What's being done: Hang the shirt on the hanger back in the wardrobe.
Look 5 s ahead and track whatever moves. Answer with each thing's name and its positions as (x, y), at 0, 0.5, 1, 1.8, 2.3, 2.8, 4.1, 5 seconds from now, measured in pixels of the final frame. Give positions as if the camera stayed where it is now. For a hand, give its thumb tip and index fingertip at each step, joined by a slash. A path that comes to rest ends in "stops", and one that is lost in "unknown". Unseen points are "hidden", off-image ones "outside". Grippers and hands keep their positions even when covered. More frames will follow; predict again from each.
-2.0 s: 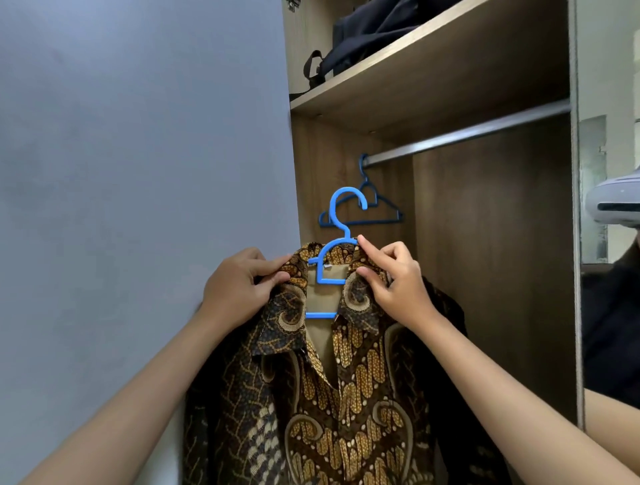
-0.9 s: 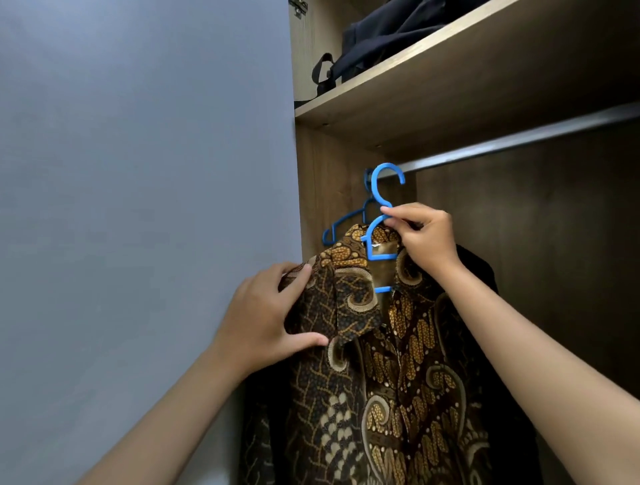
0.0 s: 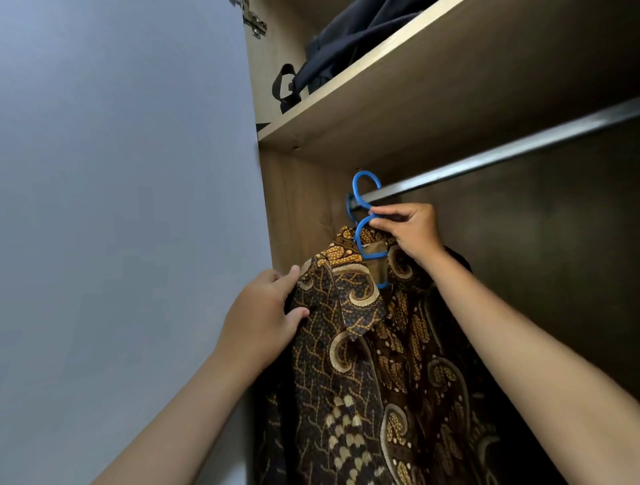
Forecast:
brown batik shirt: (380, 370) (386, 323) (420, 325) (434, 344) stops
blue plastic hanger: (371, 230) (387, 217) (418, 220) stops
blue plastic hanger: (352, 215) (352, 215) (352, 215) (360, 241) (361, 240) (358, 238) (347, 210) outside
left hand: (309, 303)/(300, 254) (344, 270)/(334, 232) (378, 282)/(369, 242) (333, 273)/(326, 245) (323, 273)/(327, 243) (322, 263)/(319, 234) (294, 252)/(288, 233) unknown
right hand: (369, 224)/(372, 206) (386, 214)/(387, 199) (417, 219)/(417, 201) (359, 267)/(355, 229) (356, 273)/(348, 227) (343, 275)/(344, 228) (325, 251)/(328, 201) outside

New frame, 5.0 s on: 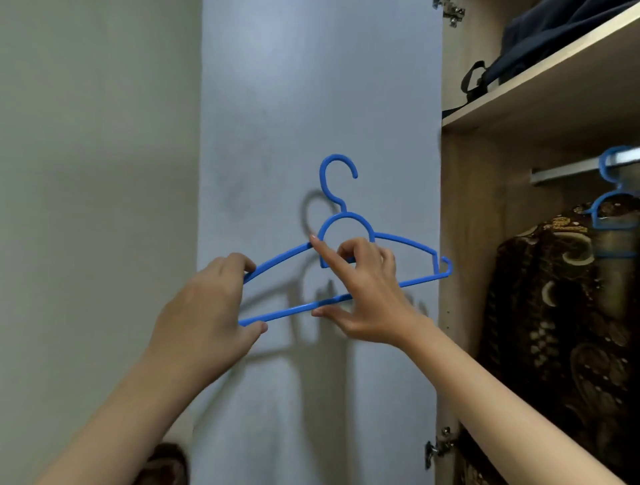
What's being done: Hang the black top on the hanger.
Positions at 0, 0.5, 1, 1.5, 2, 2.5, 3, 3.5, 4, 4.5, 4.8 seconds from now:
blue plastic hanger: (346, 235) outside hidden hidden hidden hidden hidden hidden hidden hidden hidden
left hand: (268, 323)/(257, 266) outside unknown
right hand: (315, 311)/(316, 236) outside/(35, 333) unknown

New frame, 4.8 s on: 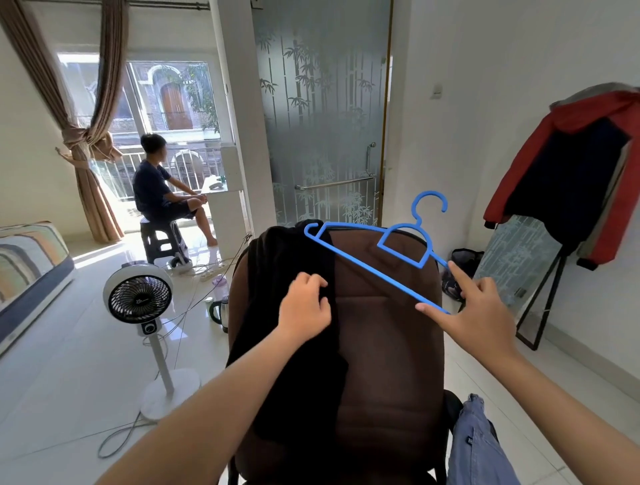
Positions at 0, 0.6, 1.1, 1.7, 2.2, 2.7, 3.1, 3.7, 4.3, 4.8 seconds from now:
blue plastic hanger: (405, 243) (404, 247) (395, 256) (410, 263) (434, 266) (427, 241) (384, 204) (438, 109) (401, 91) (305, 110)
black long-sleeved top: (295, 355) (293, 344) (294, 350) (292, 346) (287, 344) (282, 344) (272, 365) (256, 328) (250, 353) (233, 388)
left hand: (325, 298)/(324, 283) (278, 284)/(273, 263) (295, 278)/(290, 261) (307, 250)/(304, 247) (305, 219)/(323, 222) (303, 197)/(331, 197) (330, 180)/(359, 171) (355, 91)/(387, 62) (326, 87)/(353, 62) (230, 115)/(244, 105)
right hand: (418, 309)/(448, 266) (413, 312)/(446, 270) (400, 322)/(434, 281) (412, 333)/(446, 291) (436, 345)/(475, 306) (441, 336)/(490, 280) (401, 308)/(454, 245) (472, 254)/(553, 151) (347, 353)/(345, 299) (480, 291)/(483, 275)

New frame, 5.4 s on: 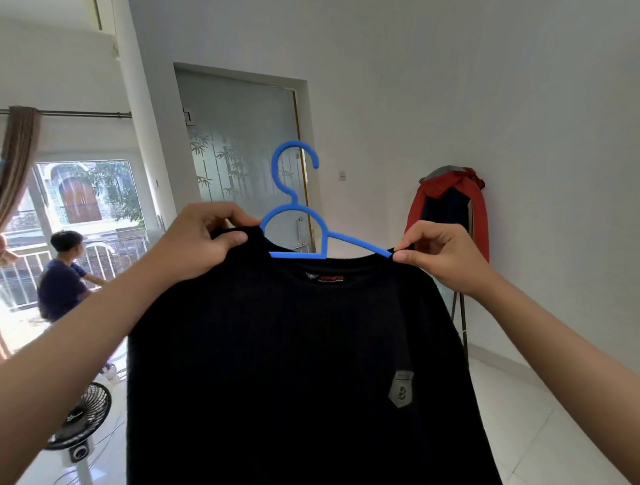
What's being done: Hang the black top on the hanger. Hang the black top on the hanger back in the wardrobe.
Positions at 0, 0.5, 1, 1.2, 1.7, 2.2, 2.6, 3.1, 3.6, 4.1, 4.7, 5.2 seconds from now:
blue plastic hanger: (294, 231) (351, 239) (388, 230) (389, 235) (363, 300) outside hidden hidden hidden hidden hidden hidden
black long-sleeved top: (300, 370) (362, 361) (409, 360) (407, 394) outside hidden hidden hidden hidden hidden hidden hidden
left hand: (244, 235)/(262, 228) (305, 250)/(329, 235) (306, 263)/(325, 240) (296, 268)/(317, 251) (251, 322)/(264, 306) (436, 344)/(478, 332) unknown
right hand: (394, 257)/(396, 252) (405, 249)/(403, 243) (449, 234)/(444, 226) (458, 243)/(450, 231) (531, 315)/(519, 304) outside unknown

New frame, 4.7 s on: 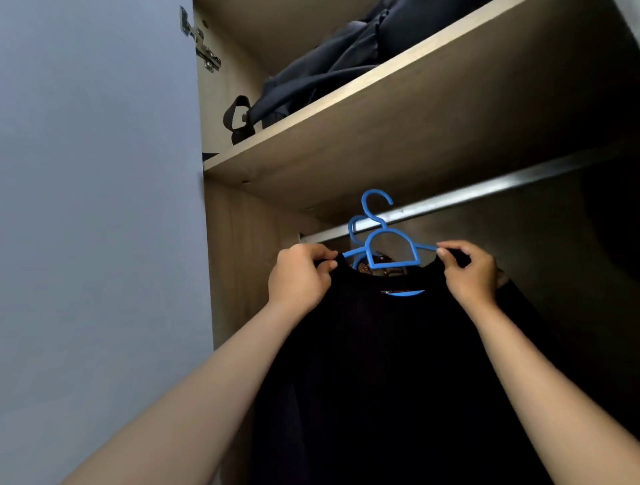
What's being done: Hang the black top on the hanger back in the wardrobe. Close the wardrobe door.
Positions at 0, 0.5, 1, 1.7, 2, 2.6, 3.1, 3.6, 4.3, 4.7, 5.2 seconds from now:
blue plastic hanger: (391, 247) (399, 262) (401, 262) (410, 286) (410, 286) (410, 286) hidden hidden hidden hidden hidden
black long-sleeved top: (390, 385) (399, 380) (395, 400) outside outside outside hidden hidden hidden hidden hidden
white wardrobe door: (105, 240) (105, 240) (105, 240) (105, 240) (105, 240) outside outside outside outside outside hidden
left hand: (331, 258)/(335, 251) (350, 269)/(354, 262) (352, 316)/(331, 268) unknown
right hand: (438, 247)/(433, 246) (439, 263)/(433, 259) (409, 285)/(422, 264) unknown

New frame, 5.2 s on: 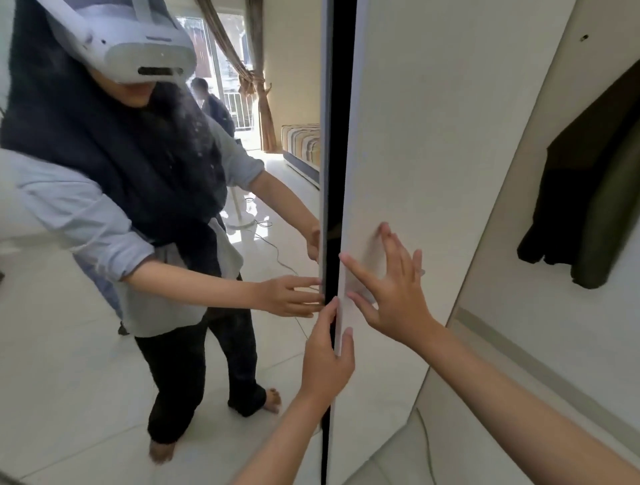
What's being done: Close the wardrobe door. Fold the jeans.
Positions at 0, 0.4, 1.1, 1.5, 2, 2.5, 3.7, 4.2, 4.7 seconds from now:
white wardrobe door: (425, 210) (412, 223) (500, 284) outside outside outside outside hidden hidden
left hand: (350, 328)/(338, 298) (343, 328)/(344, 310) (470, 408)/(482, 378) outside outside outside unknown
right hand: (350, 285)/(344, 247) (344, 288)/(352, 248) (496, 364)/(539, 307) outside outside outside unknown

